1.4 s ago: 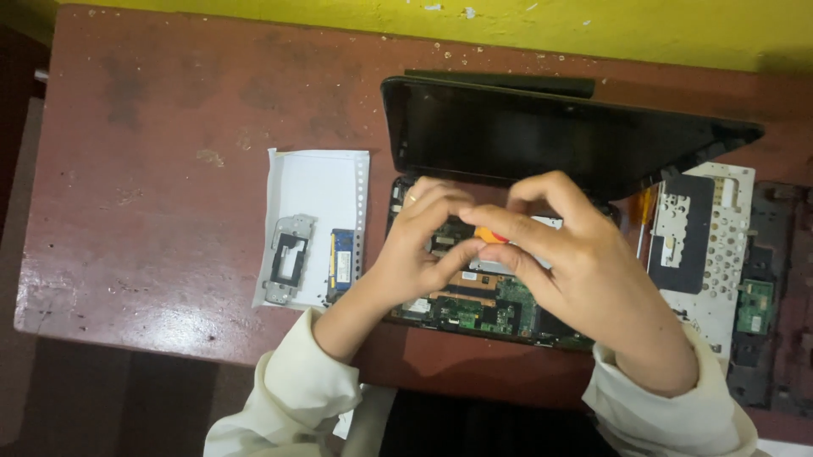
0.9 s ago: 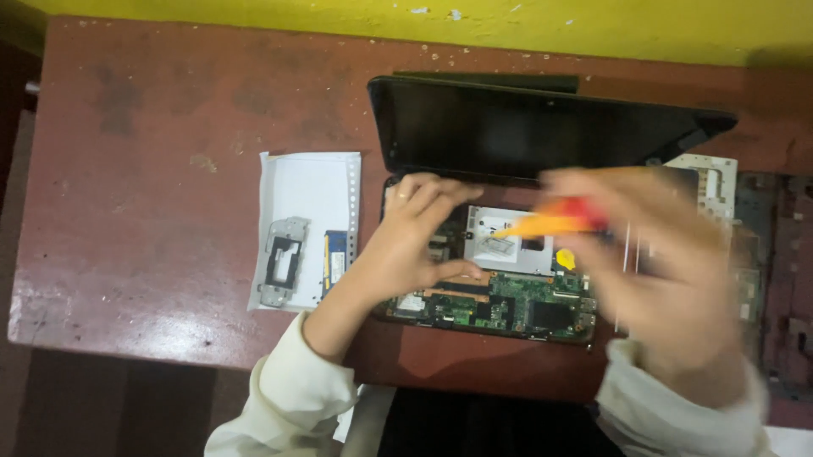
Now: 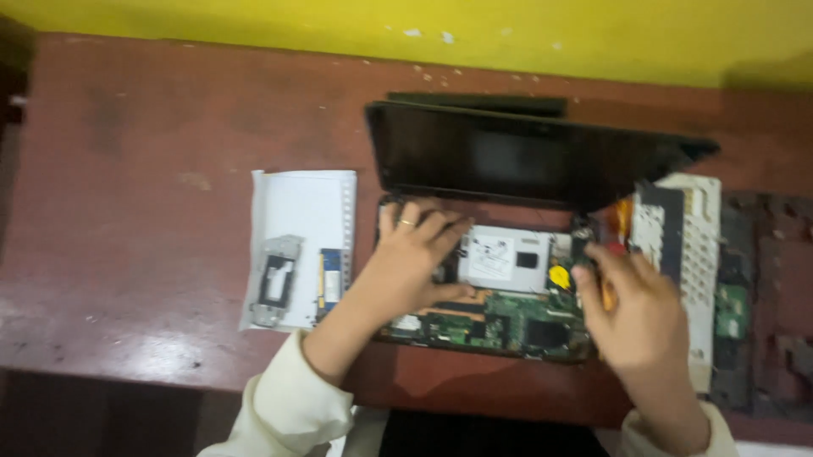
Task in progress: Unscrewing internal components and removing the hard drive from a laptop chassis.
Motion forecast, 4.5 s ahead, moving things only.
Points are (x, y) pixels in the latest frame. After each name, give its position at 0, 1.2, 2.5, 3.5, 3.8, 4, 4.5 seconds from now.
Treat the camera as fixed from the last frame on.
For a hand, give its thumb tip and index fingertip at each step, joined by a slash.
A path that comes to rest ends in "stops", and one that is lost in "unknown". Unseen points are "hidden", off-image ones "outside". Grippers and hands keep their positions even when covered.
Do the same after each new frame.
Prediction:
orange screwdriver with red cap: (611, 286) (611, 265) (611, 265) (611, 265) (611, 265) (601, 291) (632, 292)
hard drive in metal caddy: (506, 259) (503, 260) (509, 247) (573, 299) (480, 261) (467, 253) (468, 224)
left hand: (470, 295)/(468, 221) (464, 298)/(459, 224) (467, 296)/(472, 221) (543, 399)/(512, 207) (511, 303)/(470, 230) (432, 269)/(463, 218) (469, 234)/(463, 192)
right hand: (582, 272)/(590, 250) (514, 266)/(518, 265) (523, 250)/(532, 269) (577, 279)/(542, 279) (561, 270)/(546, 270) (590, 257)/(615, 247) (641, 282)/(654, 249)

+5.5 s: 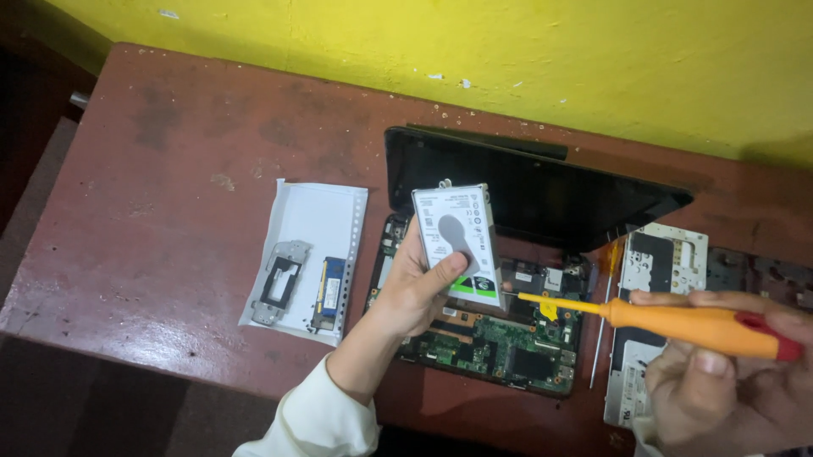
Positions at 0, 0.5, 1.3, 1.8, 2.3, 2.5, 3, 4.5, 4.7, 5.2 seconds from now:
orange screwdriver with red cap: (661, 320) (652, 313) (624, 293) (623, 298) (627, 294) (613, 292) (616, 283) (609, 269) stops
hard drive in metal caddy: (459, 246) (456, 242) (449, 237) (454, 237) (461, 242) (454, 234) (453, 230) stops
left hand: (461, 259)/(457, 217) (458, 256)/(454, 211) (455, 249)/(445, 208) (460, 248)/(450, 206) (468, 254)/(461, 212) (464, 247)/(454, 205) (462, 243)/(452, 205) (457, 243)/(445, 202) stops
right hand: (716, 337)/(753, 312) (711, 337)/(762, 300) (675, 310)/(681, 278) (660, 325)/(660, 304) (651, 310)/(666, 268) (672, 282)/(654, 248) (660, 311)/(661, 239) (661, 269)/(647, 238) (637, 286)/(647, 226) (657, 259)/(638, 235)

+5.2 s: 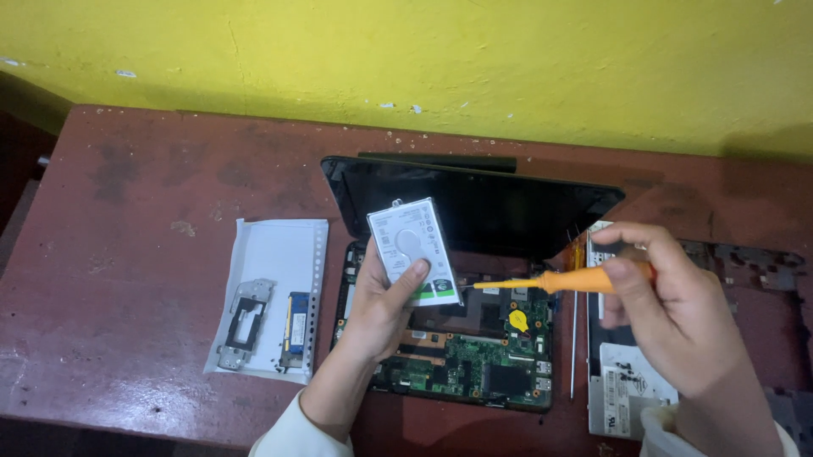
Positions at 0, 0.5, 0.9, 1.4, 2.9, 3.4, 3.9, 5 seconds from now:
orange screwdriver with red cap: (569, 281) (564, 264) (609, 258) (608, 261) hidden hidden (597, 292) (590, 319)
hard drive in metal caddy: (414, 253) (416, 253) (433, 279) (453, 301) (442, 303) stops
left hand: (421, 266)/(409, 227) (421, 266)/(413, 226) (440, 291)/(434, 255) (450, 309)/(436, 273) (298, 272)/(294, 273) (308, 277)/(303, 279) (337, 327)/(355, 297) (443, 270)/(450, 271)
right hand: (615, 263)/(596, 242) (592, 244)/(597, 245) (646, 240)/(644, 235) (652, 234)/(650, 225) unknown

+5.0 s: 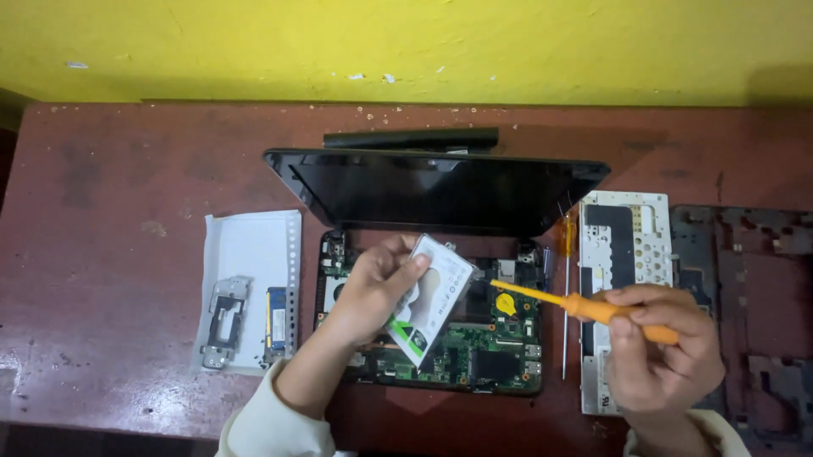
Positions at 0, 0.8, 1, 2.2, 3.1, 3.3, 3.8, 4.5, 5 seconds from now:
orange screwdriver with red cap: (584, 307) (569, 318) (566, 308) (563, 288) (565, 289) (565, 291) (557, 301) (555, 286) (556, 277)
hard drive in metal caddy: (426, 300) (423, 290) (422, 292) (420, 287) (421, 285) (420, 286) (421, 287) (419, 282) (417, 278)
left hand: (424, 261)/(434, 260) (418, 254)/(420, 247) (416, 257)/(418, 251) (414, 255)/(414, 249) (415, 254)/(413, 246) (414, 255)/(412, 249) (415, 256)/(412, 248) (411, 252)/(409, 246) (407, 247)/(405, 242)
right hand: (619, 315)/(637, 313) (581, 343)/(616, 322) (638, 330)/(609, 295) (638, 311)/(610, 269) (587, 321)/(655, 240) (622, 293)/(641, 227) (567, 326)/(636, 235) (638, 279)/(589, 268) (594, 299)/(615, 238)

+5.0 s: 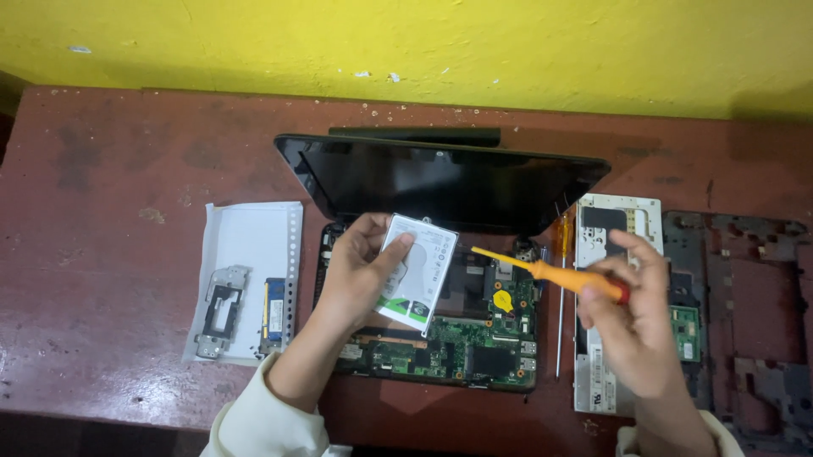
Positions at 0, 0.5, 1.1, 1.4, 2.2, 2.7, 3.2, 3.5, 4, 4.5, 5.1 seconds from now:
orange screwdriver with red cap: (553, 273) (569, 271) (564, 278) (556, 281) hidden hidden (613, 247) (617, 295) (604, 293) (574, 280) (569, 296)
hard drive in metal caddy: (415, 273) (410, 268) (430, 288) (419, 282) (419, 282) (419, 282) (419, 282) (419, 282) (431, 277) (400, 268) (423, 296)
left hand: (409, 240)/(406, 234) (402, 233)/(404, 228) (453, 278)/(449, 242) (441, 273)/(441, 271) (263, 261)/(263, 269) (266, 269)/(263, 283) (240, 254)/(237, 253) (413, 318)/(390, 283) (441, 315)/(426, 249) (412, 261)/(415, 244) (436, 277)/(441, 280)
right hand: (590, 295)/(611, 237) (606, 285)/(620, 237) (604, 284)/(610, 244) (592, 286)/(598, 244) unknown

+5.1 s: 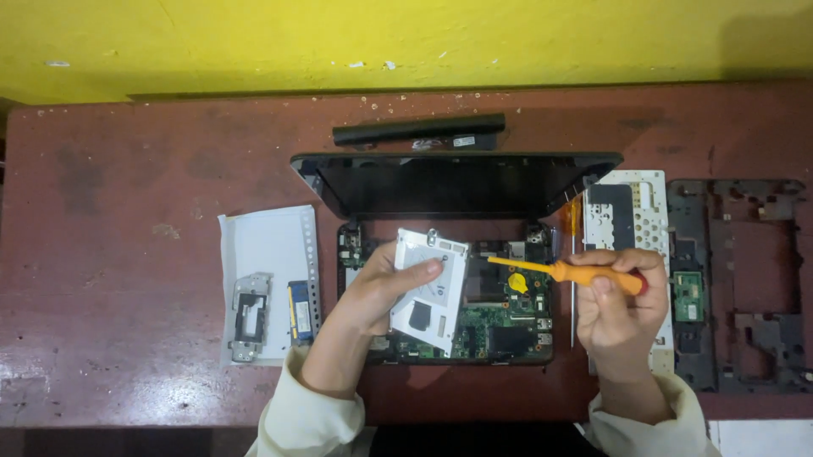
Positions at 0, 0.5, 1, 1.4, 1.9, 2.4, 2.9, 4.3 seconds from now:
orange screwdriver with red cap: (567, 272) (570, 276) (562, 278) (568, 278) (573, 278) (564, 256) (566, 248) (549, 252)
hard drive in metal caddy: (428, 289) (428, 286) (426, 286) (434, 290) (436, 293) (420, 288) (415, 284) (403, 276)
left hand: (438, 268)/(443, 270) (445, 266)/(447, 270) (445, 263)/(431, 275) (450, 267)/(448, 267) (451, 267)/(455, 269) (432, 260)/(436, 258) (427, 258)/(433, 252) (415, 247)/(418, 240)
right hand: (598, 278)/(614, 269) (597, 286)/(620, 273) (616, 285)/(607, 268) (642, 288)/(618, 256) (622, 296)/(624, 250) (604, 270)/(622, 193) (628, 229)/(647, 149) (567, 276)/(560, 205)

